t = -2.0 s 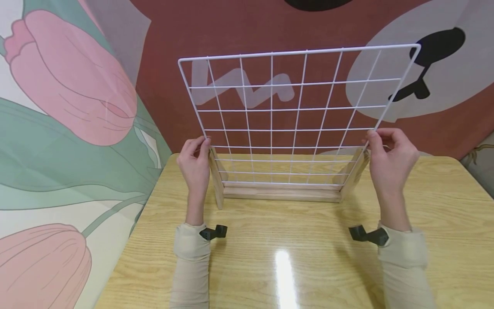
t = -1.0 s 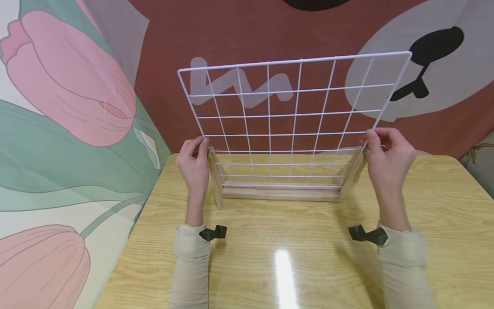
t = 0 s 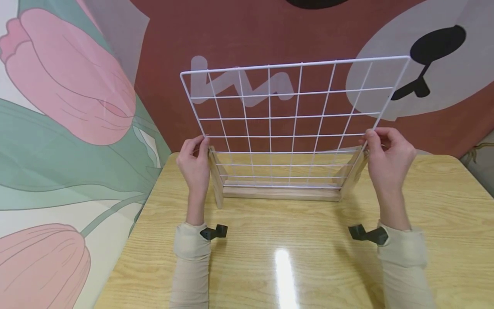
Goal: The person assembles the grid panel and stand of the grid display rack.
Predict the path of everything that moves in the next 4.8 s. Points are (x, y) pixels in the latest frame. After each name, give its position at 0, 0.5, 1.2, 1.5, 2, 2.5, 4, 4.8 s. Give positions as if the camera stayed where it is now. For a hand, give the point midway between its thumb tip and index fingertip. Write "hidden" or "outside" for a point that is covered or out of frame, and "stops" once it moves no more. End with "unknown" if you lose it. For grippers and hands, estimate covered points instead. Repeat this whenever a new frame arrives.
right hand: (372, 130) (372, 129) (371, 129) (371, 129) (371, 130) (371, 132) (372, 135) (364, 148)

